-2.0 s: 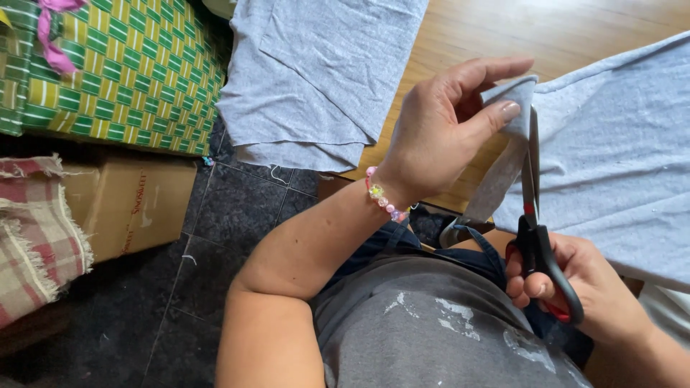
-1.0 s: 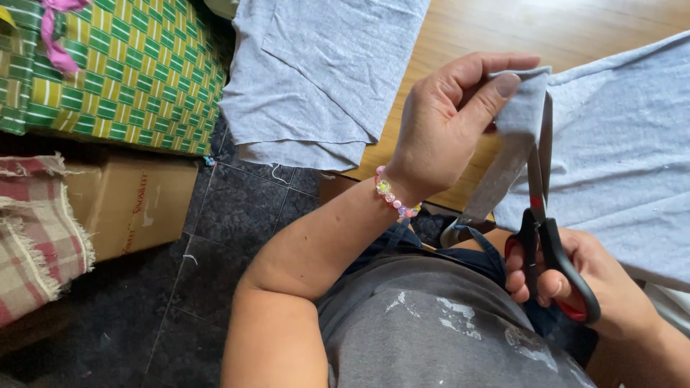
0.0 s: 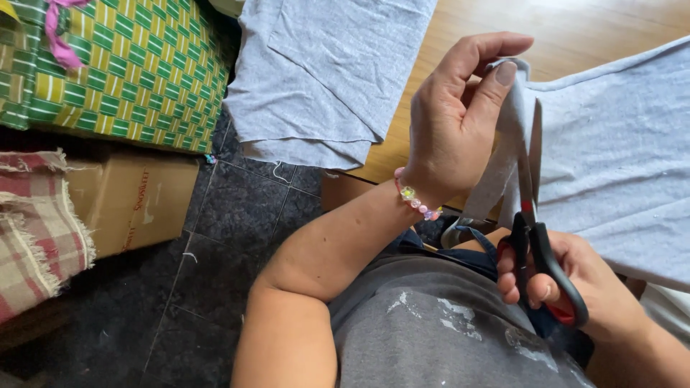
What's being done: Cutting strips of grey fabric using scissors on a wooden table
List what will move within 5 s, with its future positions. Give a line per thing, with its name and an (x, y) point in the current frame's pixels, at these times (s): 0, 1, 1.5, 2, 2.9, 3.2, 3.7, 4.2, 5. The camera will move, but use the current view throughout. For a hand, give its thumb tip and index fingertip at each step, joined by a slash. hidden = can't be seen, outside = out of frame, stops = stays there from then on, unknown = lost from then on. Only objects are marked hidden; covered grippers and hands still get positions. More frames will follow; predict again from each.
black and red scissors: (527, 207) (511, 196) (508, 190) (505, 187) (502, 188) (502, 186) (501, 182) (507, 172) (509, 159)
narrow grey fabric strip: (496, 172) (483, 168) (493, 161) (492, 159) (493, 157) (493, 157) (493, 155) (497, 154) (496, 134)
left hand: (506, 65)/(523, 46) (484, 65)/(502, 39) (488, 56)/(504, 28) (488, 62)/(500, 30) (489, 63)/(489, 30) (489, 65)/(486, 28) (488, 67)/(482, 28) (490, 74)/(485, 34) (491, 77)/(484, 36)
right hand: (536, 286)/(507, 273) (528, 271)/(489, 267) (521, 267)/(480, 261) (512, 262)/(485, 268) (502, 259)/(490, 269) (501, 258)/(482, 262) (500, 256)/(487, 259) (515, 249)/(485, 253) (519, 232)/(485, 235)

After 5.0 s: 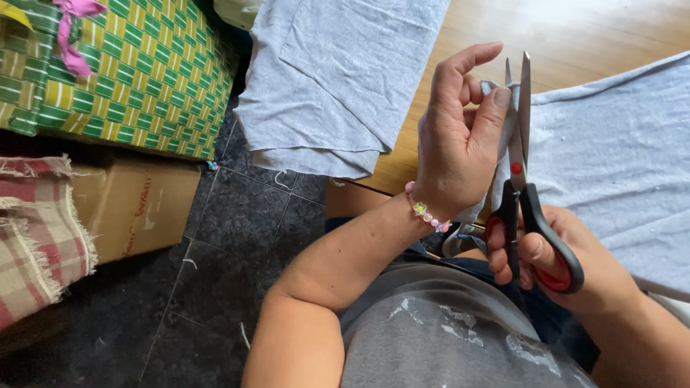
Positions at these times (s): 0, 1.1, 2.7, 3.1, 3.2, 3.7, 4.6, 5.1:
black and red scissors: (516, 170) (519, 151) outside outside outside outside outside outside
narrow grey fabric strip: (503, 145) (504, 141) hidden (468, 20) (476, 21) outside hidden hidden
large grey fabric piece: (615, 169) (615, 169) (615, 169) (615, 169) (615, 169) (637, 168) (517, 57) (459, 54)
right hand: (527, 242)/(492, 244) (529, 227)/(506, 238) (609, 95)/(601, 95) unknown

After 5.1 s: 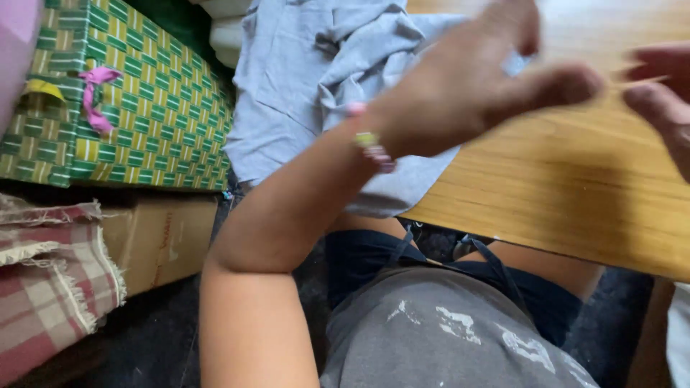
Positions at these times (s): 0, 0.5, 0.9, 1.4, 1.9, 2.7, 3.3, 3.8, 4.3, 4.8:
left hand: (593, 81)/(531, 66) (590, 110)/(601, 20) (534, 112)/(544, 116) (552, 119)/(550, 100) (556, 110)/(555, 108) (518, 123)/(543, 97) (530, 102)/(520, 105) (545, 105)/(538, 111) (545, 112)/(538, 117) (523, 110)/(523, 109)
right hand: (632, 88)/(634, 57) (560, 119)/(574, 116) (566, 109)/(569, 101) (571, 105)/(575, 99) (576, 107)/(574, 99) (574, 97)/(573, 105) (575, 95)/(579, 101) (568, 101)/(569, 111) (548, 121)/(555, 115) (566, 105)/(578, 105)

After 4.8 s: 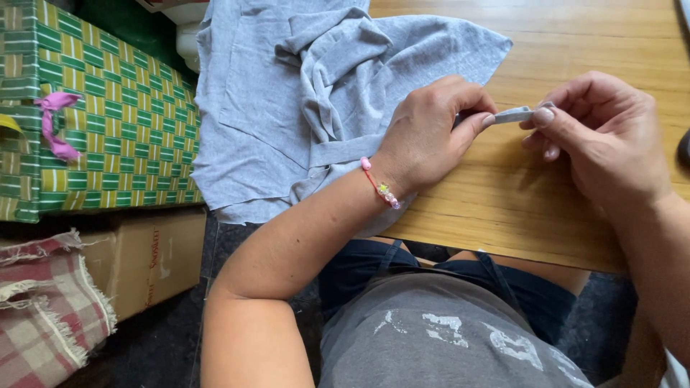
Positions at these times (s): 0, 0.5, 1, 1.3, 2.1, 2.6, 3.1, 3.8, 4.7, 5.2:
narrow grey fabric strip: (367, 147) (372, 145) (460, 130) (460, 129) (457, 129) (458, 135) (460, 135) (472, 127) (469, 129) (468, 135)
left hand: (489, 119)/(490, 119) (499, 135)/(493, 129) (428, 147)/(464, 120) (472, 149)/(462, 119) (474, 132)/(471, 130) (478, 135)/(474, 137) (478, 139)/(471, 140) (502, 125)/(495, 126) (504, 134)/(492, 126) (511, 133)/(516, 123)
right hand: (535, 110)/(546, 109) (501, 142)/(513, 121) (525, 116)/(538, 115) (525, 115)/(540, 115) (517, 124)/(533, 122) (494, 146)/(501, 131) (504, 133)/(508, 138) (516, 154)/(526, 109) (530, 129)/(541, 134) (522, 142)/(531, 126)

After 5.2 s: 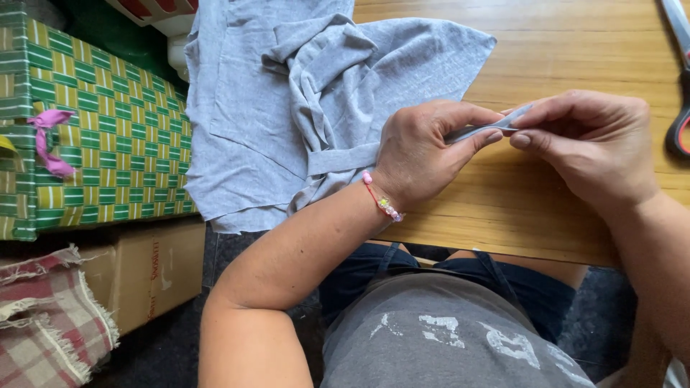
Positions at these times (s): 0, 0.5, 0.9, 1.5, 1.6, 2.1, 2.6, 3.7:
left hand: (500, 132)/(504, 122) (496, 131)/(500, 126) (492, 129)/(496, 126) (498, 131)/(496, 134) (496, 131)/(492, 134) (493, 127)/(491, 128) (490, 131)/(487, 130) (484, 127)/(487, 122)
right hand: (512, 140)/(521, 123) (514, 128)/(531, 119) (516, 127)/(542, 106) (513, 133)/(542, 108) (511, 133)/(540, 106) (520, 120)/(552, 97) (519, 122)/(550, 99) (530, 110)/(562, 85)

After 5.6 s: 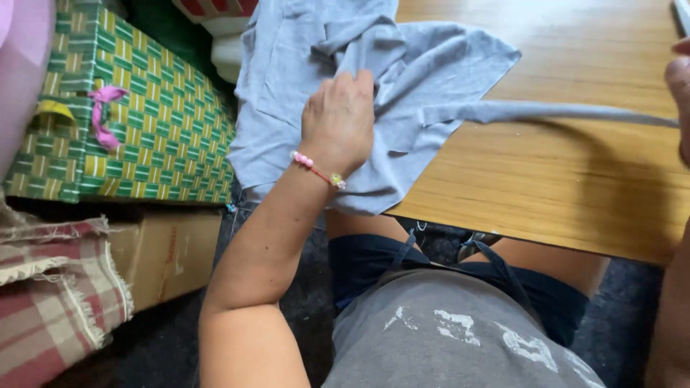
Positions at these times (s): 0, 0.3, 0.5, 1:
narrow grey fabric strip: hidden hidden (506, 133) (544, 144)
large grey fabric piece: (404, 97) (344, 75) (323, 25) outside
left hand: (364, 112)/(364, 93) (302, 29)/(309, 30) (284, 22)/(289, 13) (389, 66)/(388, 39)

